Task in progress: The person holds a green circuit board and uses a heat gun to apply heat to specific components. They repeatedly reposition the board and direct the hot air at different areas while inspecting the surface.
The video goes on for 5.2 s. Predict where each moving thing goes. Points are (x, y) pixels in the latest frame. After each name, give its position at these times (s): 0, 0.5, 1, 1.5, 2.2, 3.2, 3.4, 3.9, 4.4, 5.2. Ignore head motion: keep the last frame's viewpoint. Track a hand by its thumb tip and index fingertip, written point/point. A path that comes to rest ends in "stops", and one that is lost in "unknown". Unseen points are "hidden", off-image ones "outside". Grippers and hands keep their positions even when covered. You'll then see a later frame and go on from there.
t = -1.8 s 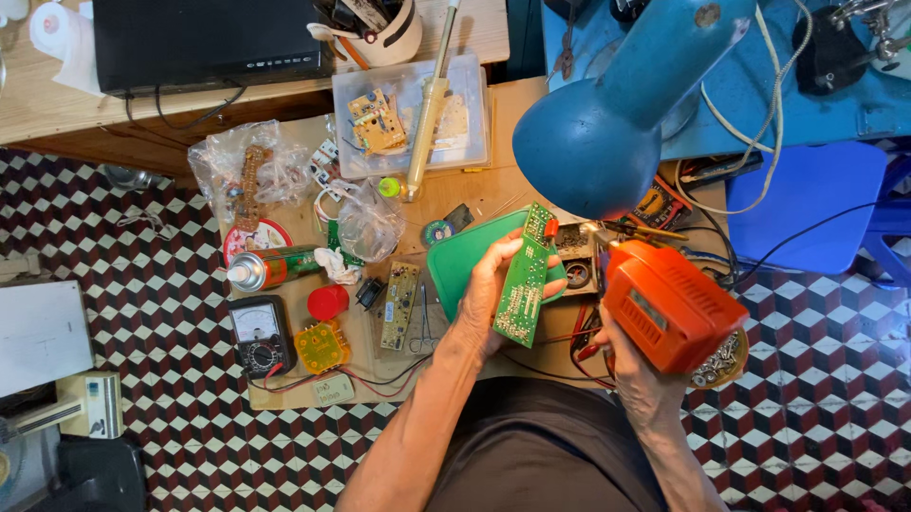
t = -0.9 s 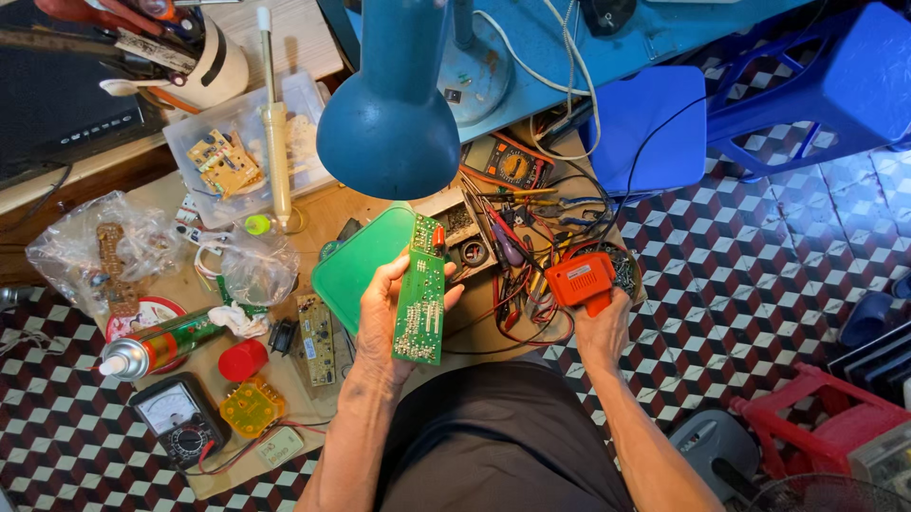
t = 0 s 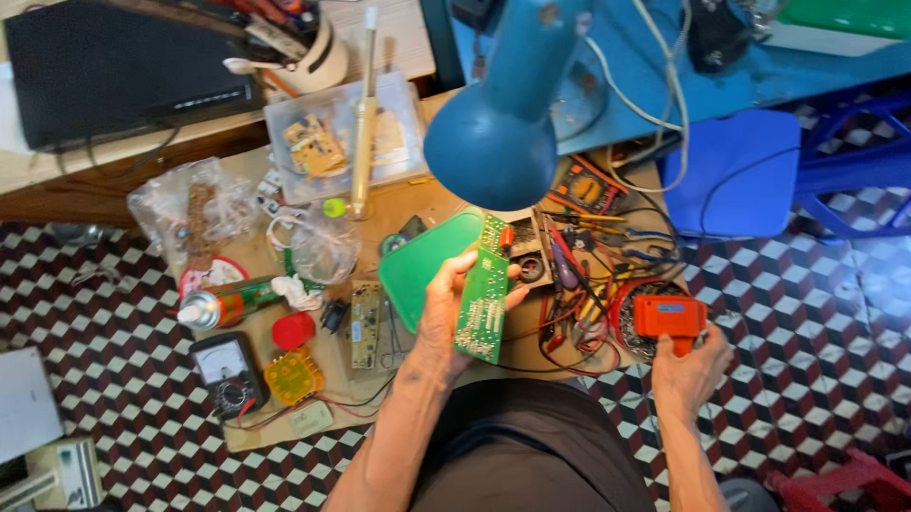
right hand: (665, 332)/(711, 323) (494, 252)/(494, 230) (488, 250)/(494, 226) (487, 249)/(489, 227) (486, 250)/(495, 221) (490, 248)/(490, 226) (490, 249)/(490, 225) (489, 249)/(490, 223) (492, 246)/(492, 222) (652, 357)/(692, 342)

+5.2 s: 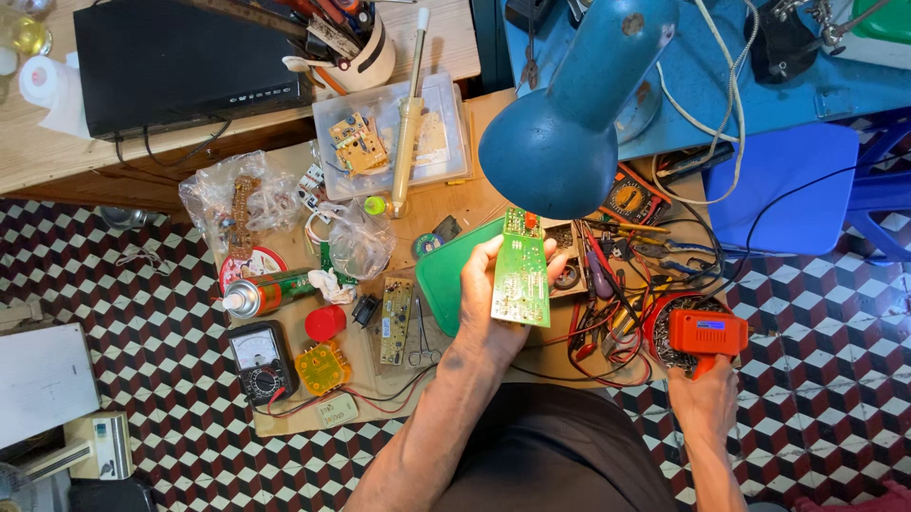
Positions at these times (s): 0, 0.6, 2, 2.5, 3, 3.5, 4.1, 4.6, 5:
orange soldering heat gun: (707, 334) (711, 336) (623, 287) (656, 296) (650, 289) (647, 289) (638, 287) stops
left hand: (497, 237)/(532, 232) (484, 238)/(516, 234) (488, 251)/(513, 234) (500, 239)/(528, 218) (499, 238)/(520, 219) stops
right hand: (675, 367)/(718, 356) (694, 377)/(741, 357) (574, 324)/(567, 307) (599, 339)/(581, 316) (594, 335)/(578, 312) (595, 338)/(574, 310) (581, 332)/(568, 313) stops

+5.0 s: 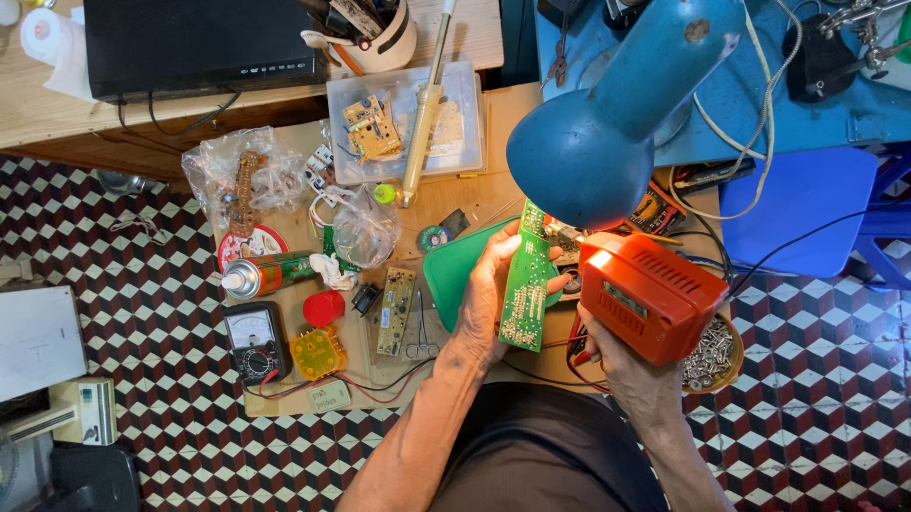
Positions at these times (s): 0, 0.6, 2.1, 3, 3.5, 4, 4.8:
orange soldering heat gun: (651, 296) (649, 296) (684, 309) (673, 322) stops
left hand: (514, 236)/(533, 220) (515, 238)/(532, 220) (505, 236)/(541, 223) (511, 242)/(539, 221) (507, 244)/(538, 222) (505, 239)/(547, 232) (503, 241)/(543, 233)
right hand: (583, 336)/(573, 315) (586, 335)/(572, 312) (594, 336)/(592, 312) (582, 347)/(596, 313) (583, 346)/(603, 308) (580, 347)/(594, 311) (584, 338)/(579, 319)

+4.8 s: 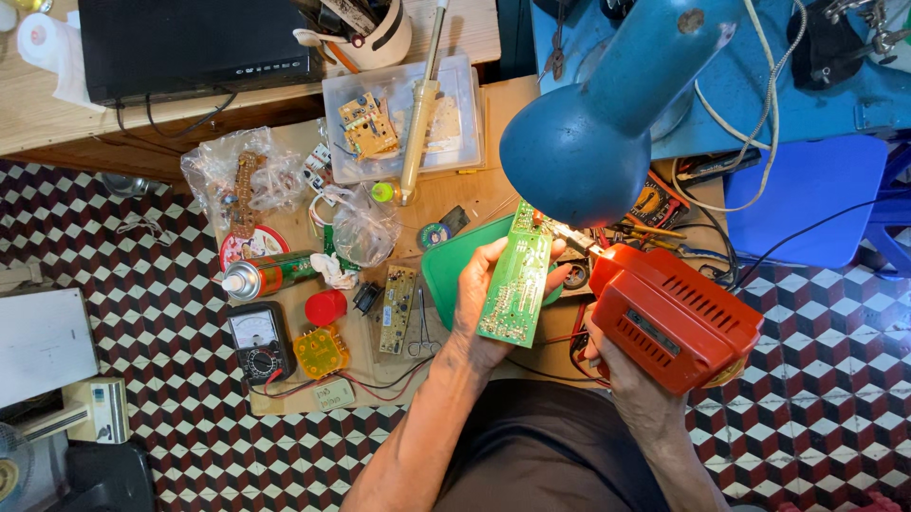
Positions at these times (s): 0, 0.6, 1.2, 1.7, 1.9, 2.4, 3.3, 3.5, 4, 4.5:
long green circuit board: (517, 276) (525, 279) (533, 286) (531, 285) (529, 285) (526, 284) (496, 304) (495, 308) (489, 311) (507, 315)
orange soldering heat gun: (672, 316) (672, 317) (683, 329) (680, 330) (685, 333) (689, 336) (617, 262) (611, 256) (627, 268) (702, 339)
left hand: (502, 238)/(543, 230) (507, 237)/(541, 219) (515, 247)/(532, 221) (512, 245)/(530, 219) (509, 242)/(533, 220) (503, 243)/(531, 219) (465, 274)/(478, 250) (464, 277)/(477, 256) (463, 277)/(479, 253) (492, 275)/(511, 251)
right hand: (587, 335)/(581, 316) (589, 338)/(587, 313) (593, 349)/(602, 322) (591, 342)/(591, 327) (600, 346)/(620, 307) (597, 349)/(600, 335) (592, 295)/(588, 283) (585, 281)/(594, 285) (596, 293)/(599, 295) (621, 364)/(613, 344)

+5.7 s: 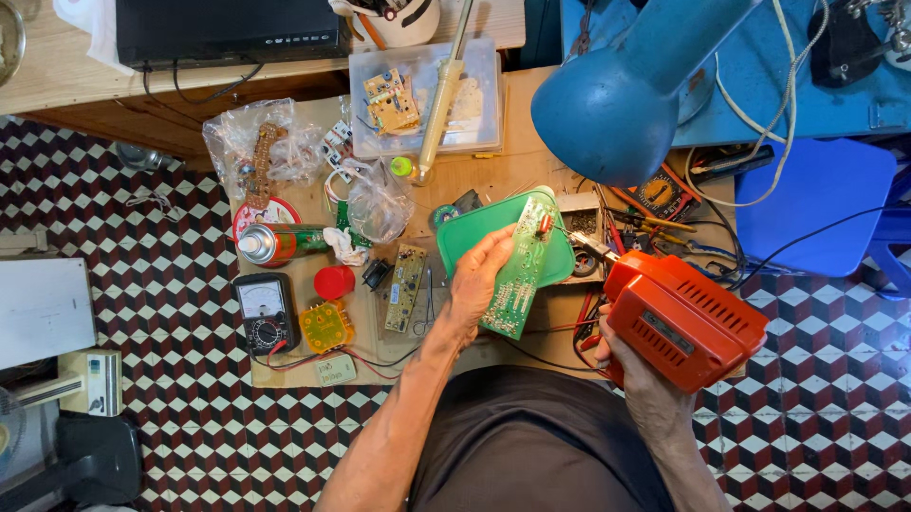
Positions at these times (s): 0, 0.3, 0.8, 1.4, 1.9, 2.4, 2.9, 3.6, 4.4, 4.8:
long green circuit board: (521, 267) (524, 260) (508, 245) stops
orange soldering heat gun: (682, 319) (705, 332) (712, 366) (688, 432) (684, 453) (697, 421) (632, 316) (658, 321) (649, 309) (653, 312)
blue spool of solder wire: (444, 218) (444, 218) (444, 218) (444, 218) (444, 218) (444, 218) (436, 232) (423, 254) stops
left hand: (507, 243)/(524, 230) (513, 237)/(519, 227) (335, 217)/(337, 196) (430, 308)/(429, 308) (404, 154)/(393, 147) (391, 148)/(394, 150) (391, 231)/(399, 227) (494, 227)/(489, 228) stops
right hand: (602, 349)/(596, 325) (619, 352)/(614, 331) (626, 358)/(637, 333) (604, 398)/(617, 371) (582, 373)/(596, 349) (598, 374)/(611, 350) (569, 334)/(573, 323) (585, 336)/(590, 313) (574, 324)/(576, 308) (577, 323)/(576, 307)

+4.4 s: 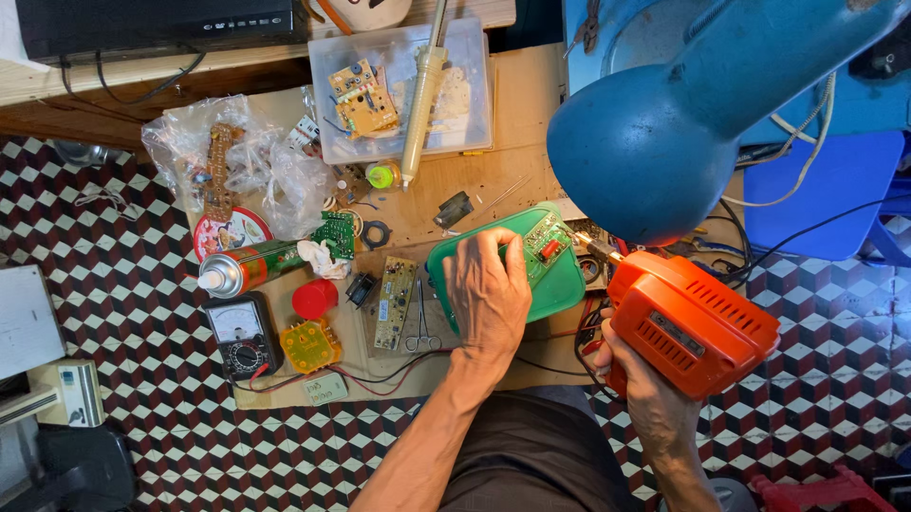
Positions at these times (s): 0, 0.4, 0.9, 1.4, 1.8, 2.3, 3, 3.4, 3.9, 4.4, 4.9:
blue spool of solder wire: (426, 260) (425, 257) (431, 248) (426, 248) (430, 241) (435, 231) (436, 232) (440, 236) (436, 238) (501, 201) (453, 227)

